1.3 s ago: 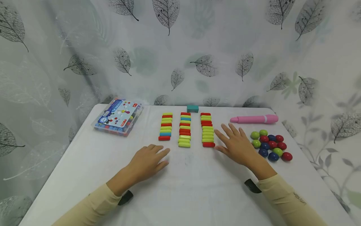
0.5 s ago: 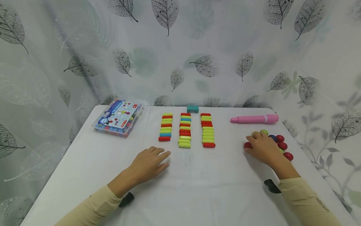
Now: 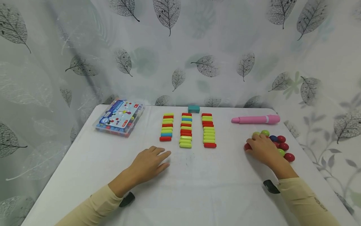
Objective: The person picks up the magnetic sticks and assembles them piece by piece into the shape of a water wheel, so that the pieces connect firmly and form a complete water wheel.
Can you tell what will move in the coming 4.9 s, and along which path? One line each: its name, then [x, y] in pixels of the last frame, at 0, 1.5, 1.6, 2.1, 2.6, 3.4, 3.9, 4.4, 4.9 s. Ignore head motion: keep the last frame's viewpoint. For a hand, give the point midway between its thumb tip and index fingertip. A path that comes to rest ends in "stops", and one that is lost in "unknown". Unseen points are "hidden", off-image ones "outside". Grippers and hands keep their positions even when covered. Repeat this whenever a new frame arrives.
red magnetic ball: [248, 148] [203, 169] [201, 171] [196, 176] [196, 176] [196, 176] [196, 175] [196, 176] [192, 176]
red magnetic stick: [165, 139] [165, 139] [165, 139] [166, 140] [166, 142] [180, 167] [187, 173] [186, 174] [183, 174]
left hand: [171, 160] [169, 149] [167, 145] [166, 142] [165, 144] [180, 169] [186, 175] [185, 176] [182, 176]
right hand: [249, 148] [205, 172] [202, 174] [198, 178] [198, 179] [198, 178] [198, 178] [198, 177] [208, 154]

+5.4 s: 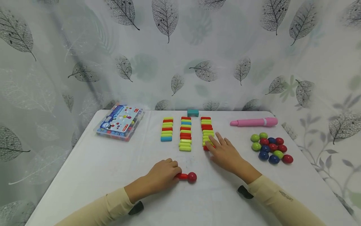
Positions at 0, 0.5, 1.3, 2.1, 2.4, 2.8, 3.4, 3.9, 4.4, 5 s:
red magnetic stick: [206, 148] [206, 149] [207, 149] [207, 150] [206, 153] [203, 164] [200, 173] [198, 174] [200, 174] [202, 179]
right hand: [210, 152] [211, 150] [211, 151] [211, 152] [210, 156] [207, 167] [203, 175] [202, 175] [200, 171] [211, 143]

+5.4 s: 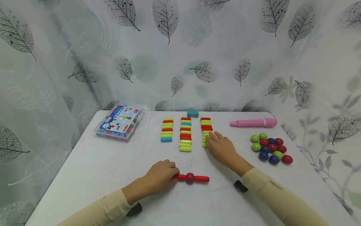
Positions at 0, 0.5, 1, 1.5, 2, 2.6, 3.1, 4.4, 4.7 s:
red magnetic stick: [202, 179] [202, 179] [202, 179] [202, 179] [201, 182] [198, 185] [196, 186] [194, 190] [194, 190]
yellow-green magnetic stick: [206, 145] [205, 146] [205, 146] [204, 147] [199, 153] [195, 170] [193, 175] [197, 179] [197, 179]
left hand: [179, 179] [179, 180] [179, 180] [178, 180] [178, 180] [178, 176] [177, 173] stops
right hand: [210, 145] [208, 147] [208, 149] [207, 149] [202, 156] [198, 173] [196, 179] [206, 145] [208, 141]

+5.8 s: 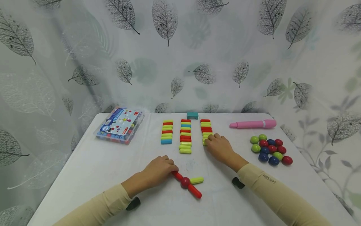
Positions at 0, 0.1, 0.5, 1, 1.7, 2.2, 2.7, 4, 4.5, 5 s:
red magnetic stick: [178, 176] [178, 176] [178, 176] [178, 176] [178, 176] [178, 177] [178, 177] [177, 187] [177, 188] [178, 190]
red magnetic stick: [195, 191] [195, 191] [195, 191] [195, 191] [195, 191] [194, 194] [193, 195] [200, 180] [200, 179] [199, 178]
yellow-green magnetic stick: [197, 180] [197, 180] [197, 180] [197, 180] [197, 180] [197, 184] [196, 184] [192, 172] stops
yellow-green magnetic stick: [205, 144] [205, 144] [206, 145] [206, 146] [205, 147] [193, 169] [187, 176] [182, 172] [182, 173] [182, 177]
left hand: [177, 174] [177, 174] [177, 174] [177, 174] [177, 174] [178, 175] [178, 174] [175, 192] [180, 180] [181, 177]
right hand: [209, 146] [209, 146] [210, 146] [210, 146] [208, 149] [195, 171] [191, 179] [204, 164] [203, 168] [211, 148]

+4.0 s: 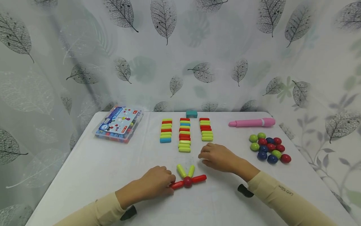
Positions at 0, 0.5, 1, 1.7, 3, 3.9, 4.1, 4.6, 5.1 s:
red magnetic stick: [177, 185] [176, 186] [177, 188] [179, 193] [181, 194] [185, 194] [187, 193] stops
red magnetic stick: [199, 179] [199, 178] [198, 176] [196, 173] [195, 173] [193, 169] [191, 167] stops
yellow-green magnetic stick: [191, 171] [191, 171] [189, 171] [186, 171] [185, 172] [183, 171] stops
yellow-green magnetic stick: [181, 171] [181, 171] [181, 175] [179, 178] [179, 180] stops
yellow-green magnetic stick: [207, 139] [207, 139] [207, 139] [205, 139] [204, 140] [202, 168] [200, 175] [198, 177] [201, 176]
left hand: [174, 190] [179, 179] [180, 175] [177, 178] [177, 180] [177, 182] stops
right hand: [203, 162] [202, 167] [211, 147] [209, 141] [209, 142] [206, 172] [205, 178] [202, 181] [200, 162]

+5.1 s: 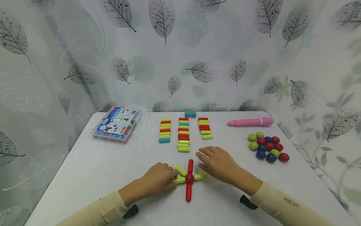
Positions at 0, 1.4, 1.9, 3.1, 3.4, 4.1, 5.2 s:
red magnetic stick: [188, 192] [188, 192] [188, 192] [193, 192] [193, 191] [197, 189] [199, 189]
yellow-green magnetic stick: [181, 171] [181, 171] [181, 171] [180, 174] [180, 174] [180, 178] [181, 179]
yellow-green magnetic stick: [179, 181] [179, 181] [179, 181] [180, 183] [180, 184] [183, 188] [185, 190]
yellow-green magnetic stick: [201, 176] [201, 176] [201, 176] [200, 173] [199, 173] [196, 168] [196, 169]
yellow-green magnetic stick: [207, 137] hidden hidden [205, 150] [204, 165] hidden [202, 178]
left hand: [177, 184] [177, 184] [177, 184] [179, 186] [178, 176] [178, 181] [179, 183]
right hand: [199, 162] [203, 140] [205, 141] [207, 154] [205, 168] [200, 181] [239, 129]

